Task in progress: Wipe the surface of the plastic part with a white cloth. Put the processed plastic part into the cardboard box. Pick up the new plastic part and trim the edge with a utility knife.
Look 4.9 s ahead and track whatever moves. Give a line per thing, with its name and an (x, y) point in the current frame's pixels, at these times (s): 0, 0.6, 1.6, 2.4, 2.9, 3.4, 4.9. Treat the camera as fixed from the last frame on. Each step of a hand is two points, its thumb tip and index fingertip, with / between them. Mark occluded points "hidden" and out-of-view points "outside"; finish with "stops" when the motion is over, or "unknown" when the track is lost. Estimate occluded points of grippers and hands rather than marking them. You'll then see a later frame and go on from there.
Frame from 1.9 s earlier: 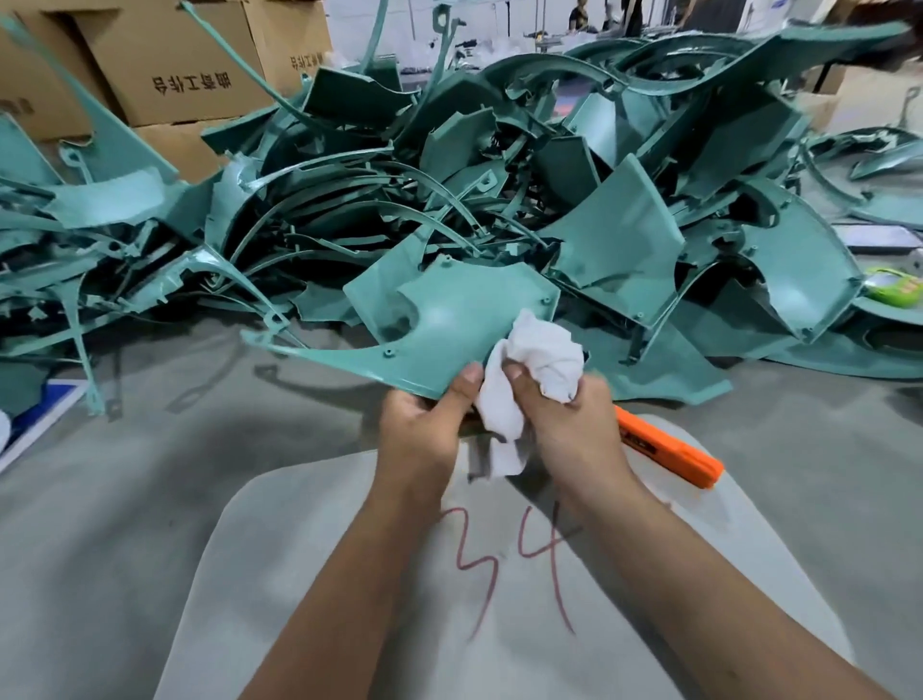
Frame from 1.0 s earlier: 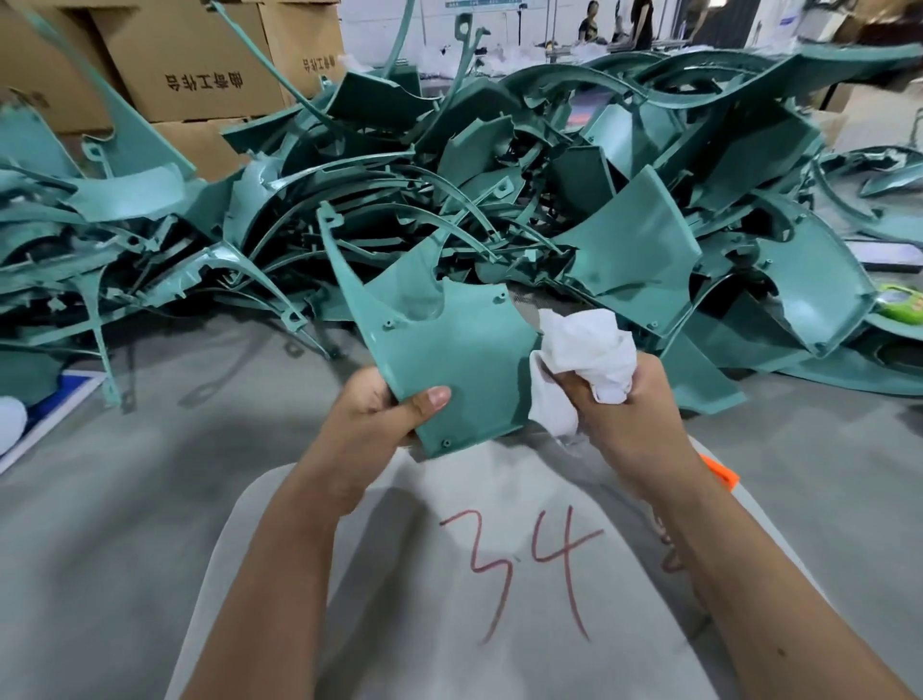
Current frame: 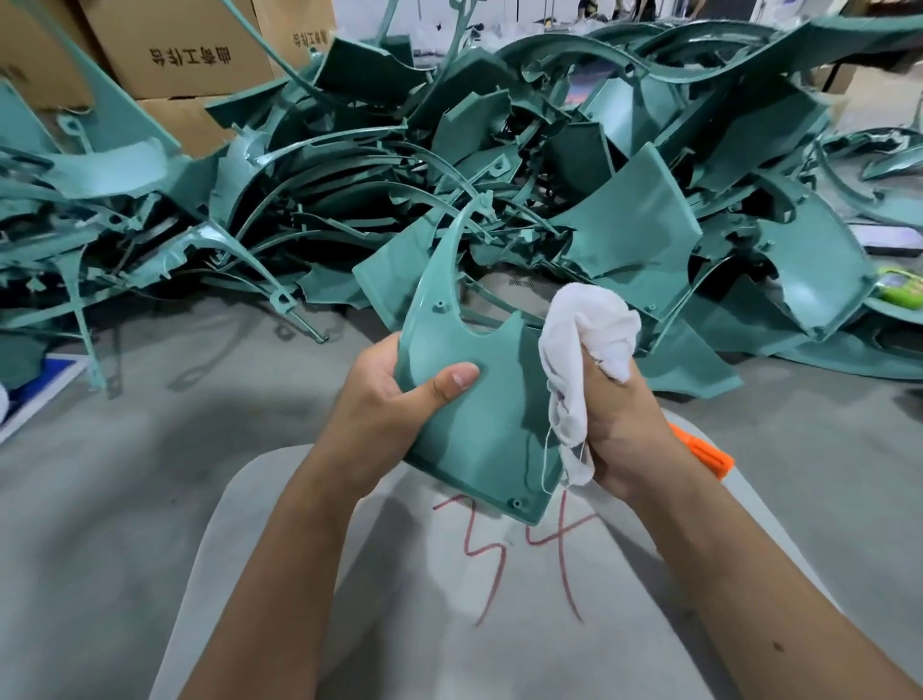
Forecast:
green plastic part with curved arm: (473, 397) (434, 432) outside hidden hidden hidden hidden
white cloth: (584, 354) (576, 357) (474, 422) stops
orange utility knife: (698, 450) (698, 450) (698, 450) (698, 450) (698, 450) (698, 450) (623, 343)
green plastic part with curved arm: (392, 274) (392, 274) (392, 274) (392, 274) (392, 274) (392, 274) (361, 200)
left hand: (472, 363)/(470, 337) (438, 365)/(451, 375) outside unknown
right hand: (541, 339)/(529, 352) (536, 340)/(536, 356) outside unknown

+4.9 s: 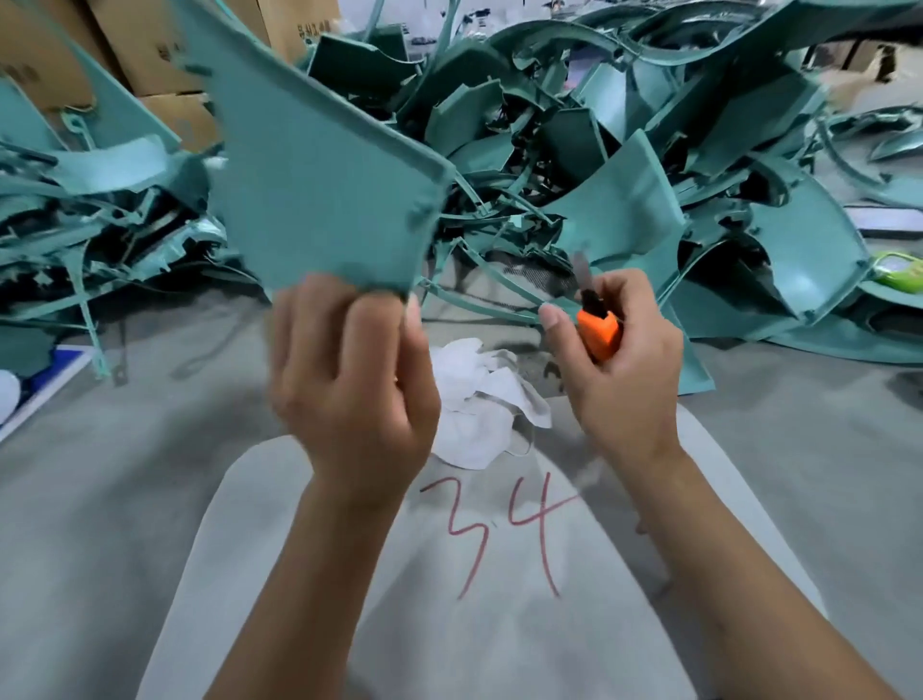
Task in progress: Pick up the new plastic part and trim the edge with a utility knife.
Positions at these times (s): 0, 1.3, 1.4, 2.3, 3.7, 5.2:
orange utility knife: (597, 326) (530, 332) (519, 340) (589, 305) (666, 299) (530, 334)
green plastic part with curved arm: (325, 188) (393, 299) (388, 303) (432, 318) (407, 310) (455, 343)
left hand: (376, 306)/(381, 342) (403, 331)/(392, 317) (400, 331)/(397, 316) (423, 346)/(414, 317) (380, 337)/(399, 331) (426, 375)/(426, 371)
right hand: (552, 302)/(585, 307) (543, 321)/(525, 343) (508, 342)/(506, 343) (571, 295)/(576, 319) (654, 280)/(651, 330) (521, 338)/(537, 368)

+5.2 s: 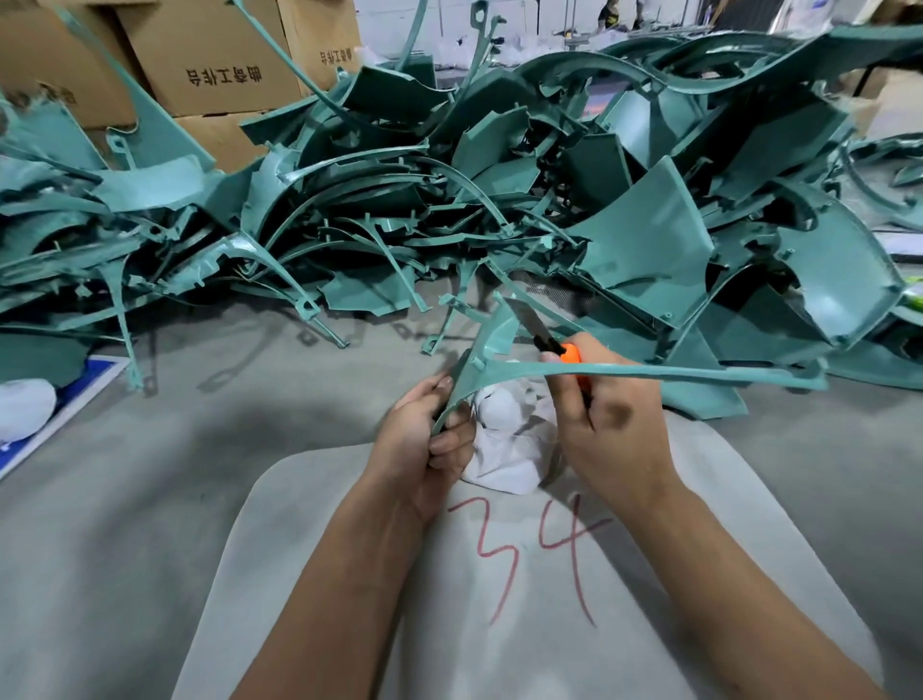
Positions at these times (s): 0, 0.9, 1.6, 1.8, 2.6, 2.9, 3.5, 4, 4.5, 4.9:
orange utility knife: (567, 355) (538, 382) (585, 352) (610, 382) (607, 408) (605, 409) (552, 394) (584, 403) (592, 401) (597, 402)
green plastic part with curved arm: (483, 361) (481, 375) (470, 360) (483, 399) (488, 342) (470, 356) (468, 349) (432, 374) stops
left hand: (454, 392)/(456, 389) (453, 390)/(464, 385) (443, 390)/(462, 372) (462, 380)/(484, 354) (497, 375)/(460, 316) (471, 372)/(472, 359) (458, 377)/(450, 376) (433, 374)/(418, 366) (433, 372)/(416, 367) (417, 393)/(380, 381)
right hand: (554, 358)/(569, 388) (520, 377)/(547, 416) (568, 341)/(587, 383) (602, 319)/(581, 356) (560, 365)/(558, 357) (588, 321)/(552, 327) (540, 355)/(541, 395) (561, 356)/(556, 397) (567, 360)/(573, 402) (575, 350)/(573, 398)

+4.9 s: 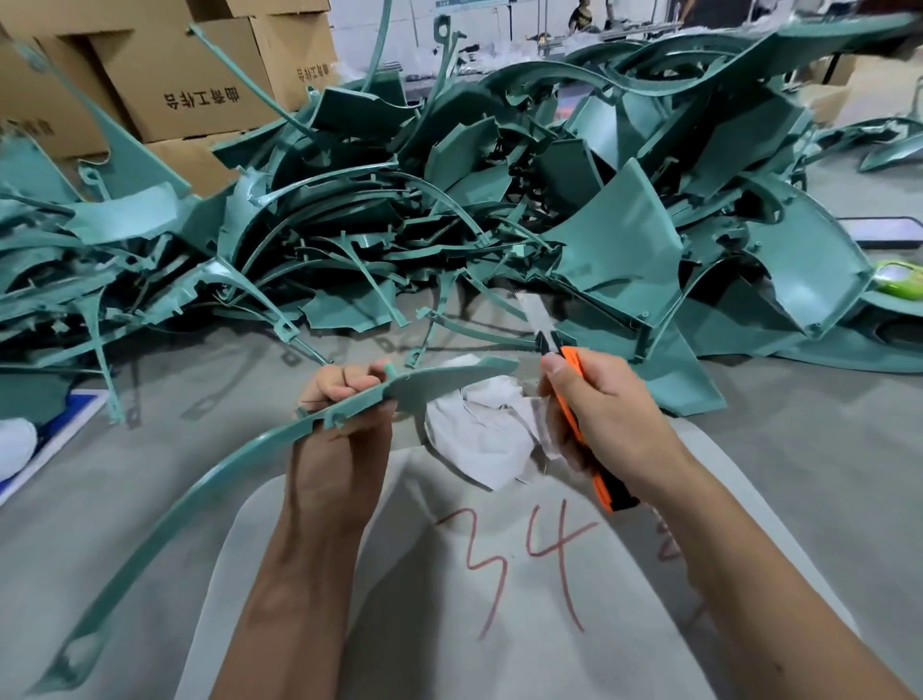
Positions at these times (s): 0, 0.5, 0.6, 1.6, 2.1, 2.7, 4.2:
orange utility knife: (575, 407) (553, 414) (542, 422) (490, 403) (542, 340) (582, 341) (491, 386)
green plastic part with curved arm: (411, 387) (409, 383) (408, 383) (404, 353) (429, 357) (453, 372) (400, 371)
left hand: (398, 409)/(357, 401) (389, 419)/(342, 392) (390, 417)/(342, 392) (384, 366)/(394, 347) (425, 374)/(421, 364) (429, 387)/(425, 380) (347, 355)/(349, 325)
right hand: (551, 357)/(552, 404) (529, 368)/(528, 408) (518, 377)/(520, 418) (472, 408)/(484, 414) (551, 340)/(555, 368) (540, 346)/(578, 337) (517, 375)/(518, 397)

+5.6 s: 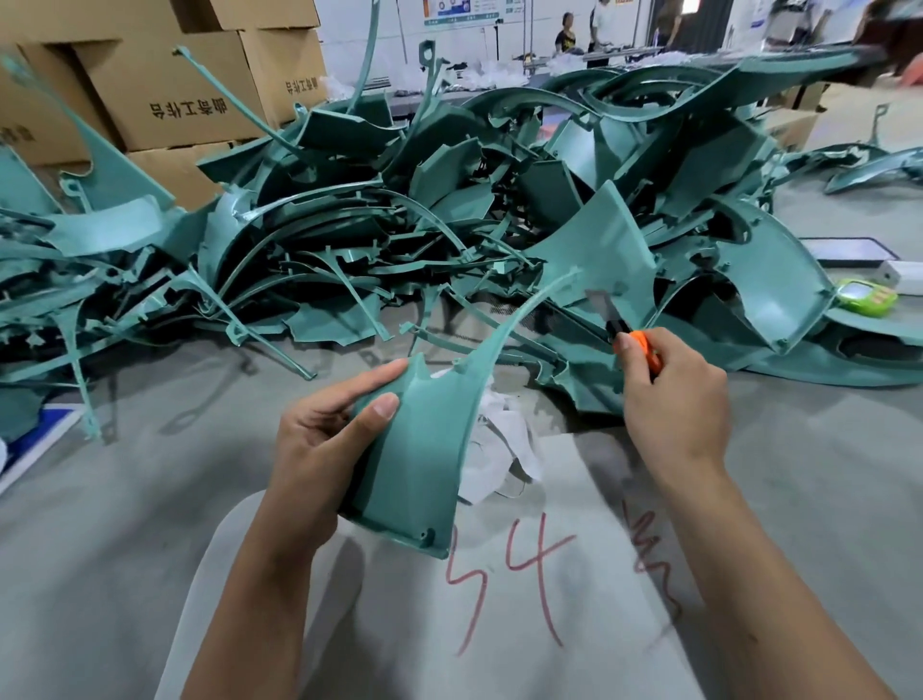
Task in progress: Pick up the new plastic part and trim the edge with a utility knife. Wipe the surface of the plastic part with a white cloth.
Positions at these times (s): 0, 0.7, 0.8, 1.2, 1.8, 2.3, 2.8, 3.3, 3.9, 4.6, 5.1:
white cloth: (499, 445) (499, 445) (499, 445) (499, 445) (499, 445) (499, 386) (510, 426) (539, 400) (541, 359) (537, 360) (528, 381)
orange utility knife: (637, 349) (639, 348) (640, 356) (576, 379) (640, 457) stops
green plastic part with curved arm: (418, 447) (429, 460) (417, 456) (326, 365) (347, 384) (377, 368) (440, 375) (463, 399) (472, 355) (458, 376) (443, 396)
left hand: (392, 394)/(396, 360) (401, 406)/(409, 368) (392, 405)/(403, 367) (341, 400)/(354, 404) (379, 411)/(412, 390) (344, 374)/(358, 349) (404, 383)/(407, 357) (427, 393)/(433, 364) (484, 403)/(475, 364) (448, 404)/(451, 359) (411, 420)/(423, 377)
right hand: (631, 332)/(631, 363) (630, 331)/(631, 363) (634, 338)/(637, 362) (549, 374)/(577, 397) (541, 382)/(558, 385) (521, 379)/(521, 357) (524, 373)/(526, 397) (574, 358)/(538, 359) (543, 335)/(519, 385) (561, 334)/(556, 401) (550, 342)/(522, 380)

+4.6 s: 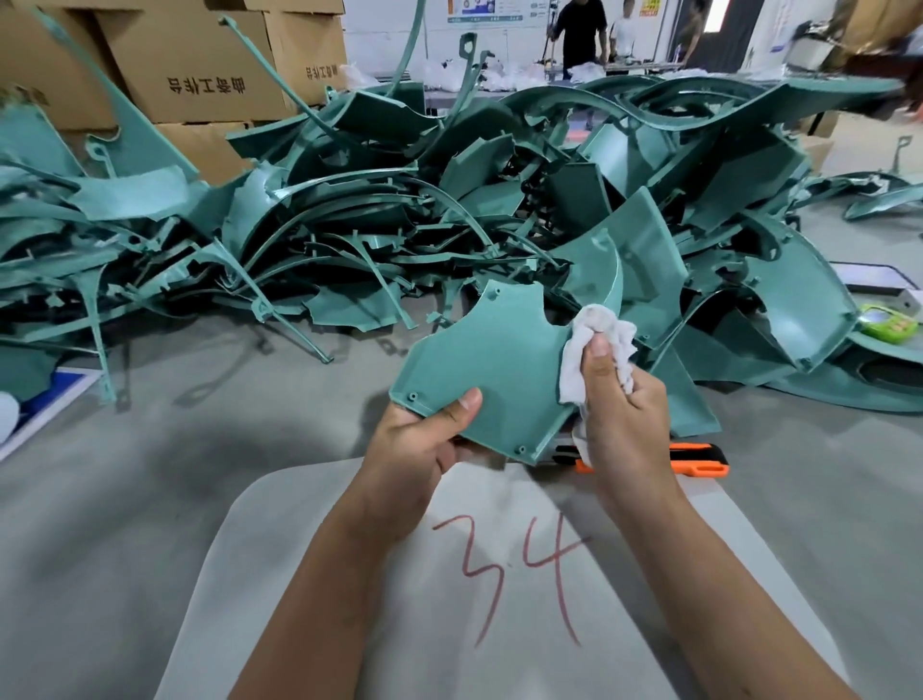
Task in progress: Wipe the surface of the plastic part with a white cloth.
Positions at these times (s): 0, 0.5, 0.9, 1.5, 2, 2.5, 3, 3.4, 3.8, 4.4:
white cloth: (594, 354) (585, 372) (594, 367) (585, 372) (590, 374) (602, 378) (679, 354) (691, 339) (537, 454) (511, 451)
green plastic part with curved arm: (490, 368) (470, 387) (469, 363) (434, 348) (412, 341) (444, 363) (456, 384) (404, 365) (469, 363) (473, 353)
left hand: (477, 395)/(485, 351) (438, 409)/(450, 367) (518, 404)/(521, 379) (466, 397)/(470, 375) (451, 378)/(452, 362) (482, 400)/(485, 384) (486, 438)/(497, 417) (402, 425)/(407, 386) (439, 378)/(447, 372) (447, 378)/(423, 356)
right hand: (595, 334)/(581, 402) (583, 341)/(550, 378) (596, 340)/(564, 376) (594, 335)/(558, 384) (595, 346)/(583, 392) (593, 354)/(567, 377) (672, 329)/(652, 344) (695, 322)/(662, 346) (515, 435)/(505, 464) (465, 425)/(454, 432)

